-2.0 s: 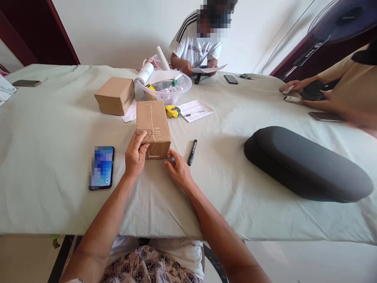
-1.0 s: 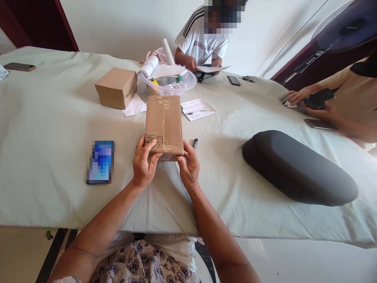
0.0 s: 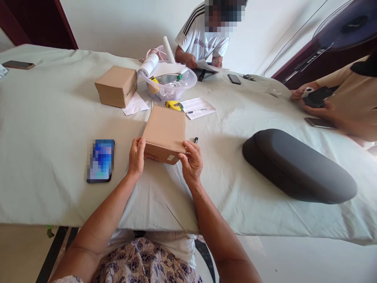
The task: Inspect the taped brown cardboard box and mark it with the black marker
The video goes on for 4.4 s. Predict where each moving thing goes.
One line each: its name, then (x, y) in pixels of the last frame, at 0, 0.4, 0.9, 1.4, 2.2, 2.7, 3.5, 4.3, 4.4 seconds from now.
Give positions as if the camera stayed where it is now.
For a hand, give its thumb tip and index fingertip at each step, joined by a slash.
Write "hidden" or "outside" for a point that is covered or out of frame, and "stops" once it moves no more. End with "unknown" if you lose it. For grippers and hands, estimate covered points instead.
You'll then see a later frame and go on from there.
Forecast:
taped brown cardboard box: (165, 134) (158, 130) (158, 125) (169, 128) (173, 127) (176, 131) (174, 137) (160, 142) (161, 142)
left hand: (142, 138)/(145, 140) (130, 134)/(141, 133) (127, 136)/(140, 132) (137, 137)/(139, 137) (177, 162)/(146, 134) (171, 160)/(149, 132) (149, 150)/(142, 124) (131, 135)/(131, 124) (130, 134)/(131, 123)
right hand: (179, 152)/(179, 143) (172, 153)/(175, 142) (176, 153)/(178, 140) (180, 154)/(182, 147) (173, 159)/(176, 153) (172, 164)/(194, 135) (212, 145)/(205, 148) (193, 148)/(190, 144) (192, 148)/(189, 143)

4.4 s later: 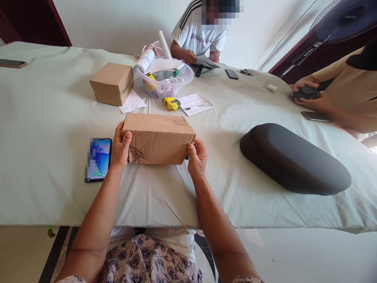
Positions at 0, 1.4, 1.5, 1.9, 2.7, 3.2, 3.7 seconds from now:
taped brown cardboard box: (158, 139) (157, 123) (161, 123) (162, 126) (167, 128) (160, 132) (164, 121)
left hand: (126, 133)/(127, 121) (143, 142)/(131, 124) (145, 144)/(133, 125) (135, 137)/(136, 126) (141, 139)/(120, 119) (174, 177)/(164, 150) (163, 160)/(170, 150)
right hand: (190, 144)/(186, 140) (193, 141)/(188, 135) (196, 141)/(192, 135) (199, 152)/(196, 141) (196, 153)/(196, 141) (169, 171)/(161, 160) (171, 160)/(165, 152)

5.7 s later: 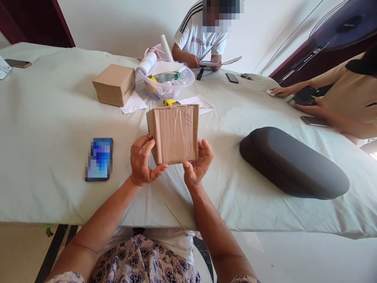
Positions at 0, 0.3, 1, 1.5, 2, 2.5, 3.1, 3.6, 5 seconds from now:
taped brown cardboard box: (173, 134) (173, 138) (174, 138) (169, 137) (169, 128) (162, 120) (168, 120) (167, 117) (161, 121)
left hand: (168, 167)/(156, 141) (174, 174)/(151, 140) (162, 176)/(147, 137) (158, 158)/(143, 129) (155, 145)/(150, 132) (146, 149)/(146, 149) (156, 149)/(153, 143) (159, 148)/(149, 140) (166, 153)/(134, 127)
right hand: (183, 163)/(200, 142) (169, 166)/(193, 147) (194, 181)/(196, 148) (189, 164)/(187, 142) (180, 149)/(181, 137) (171, 155)/(169, 150) (167, 150)/(181, 151) (171, 151)/(178, 147) (157, 160)/(160, 158)

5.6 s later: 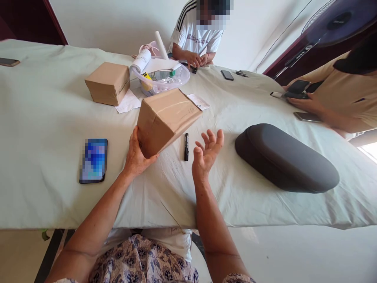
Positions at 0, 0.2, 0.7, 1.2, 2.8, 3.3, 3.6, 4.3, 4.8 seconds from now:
taped brown cardboard box: (167, 121) (182, 132) (180, 133) (179, 132) (157, 121) (152, 116) (154, 115) (158, 116) (160, 115)
left hand: (158, 155)/(136, 126) (160, 159)/(145, 131) (155, 159)/(143, 128) (154, 158)/(146, 129) (159, 155)/(141, 126) (149, 150)/(137, 124) (147, 149)/(140, 125) (147, 156)/(132, 121) (148, 150)/(131, 122)
right hand: (195, 147)/(218, 129) (198, 160)/(224, 129) (216, 146)/(209, 133) (212, 140)/(205, 138) (159, 154)/(176, 134) (168, 149)/(170, 136) (177, 145)/(175, 136) (175, 146)/(176, 137) (173, 145)/(176, 136)

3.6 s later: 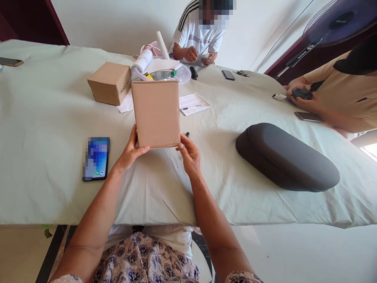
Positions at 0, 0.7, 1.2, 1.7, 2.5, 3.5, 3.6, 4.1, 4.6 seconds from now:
taped brown cardboard box: (156, 114) (160, 115) (162, 114) (171, 123) (169, 130) (160, 126) (158, 126) (158, 133) (158, 135)
left hand: (149, 147)/(143, 123) (149, 154)/(135, 120) (150, 148)/(133, 121) (150, 152)/(153, 133) (166, 158)/(150, 134) (132, 137)/(124, 123) (132, 135)/(130, 128) (158, 146)/(142, 133) (146, 141)/(141, 136)
right hand: (179, 144)/(177, 135) (177, 145)/(178, 136) (174, 144)/(177, 135) (180, 153)/(214, 129) (172, 152)/(200, 140) (191, 144)/(190, 140) (183, 144)/(183, 143) (168, 148)/(184, 142) (180, 144)/(184, 147)

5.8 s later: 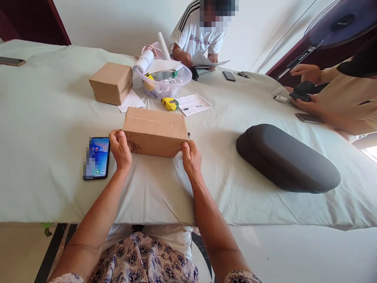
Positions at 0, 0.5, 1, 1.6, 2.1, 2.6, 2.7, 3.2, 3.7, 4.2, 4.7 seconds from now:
left hand: (119, 133)/(121, 134) (136, 137)/(124, 131) (163, 150)/(128, 130) (141, 140)/(126, 127) (133, 138)/(126, 129) (136, 138)/(130, 134) (138, 138)/(130, 133) (150, 141)/(131, 130) (162, 148)/(138, 132) (142, 141)/(134, 131) (138, 135)/(125, 125)
right hand: (184, 142)/(179, 146) (178, 149)/(186, 141) (166, 151)/(191, 136) (186, 144)/(189, 133) (189, 144)/(187, 139) (196, 144)/(190, 145) (195, 143)/(191, 144) (175, 147)/(189, 136) (169, 149)/(191, 134) (187, 145)/(190, 135) (176, 150)/(172, 147)

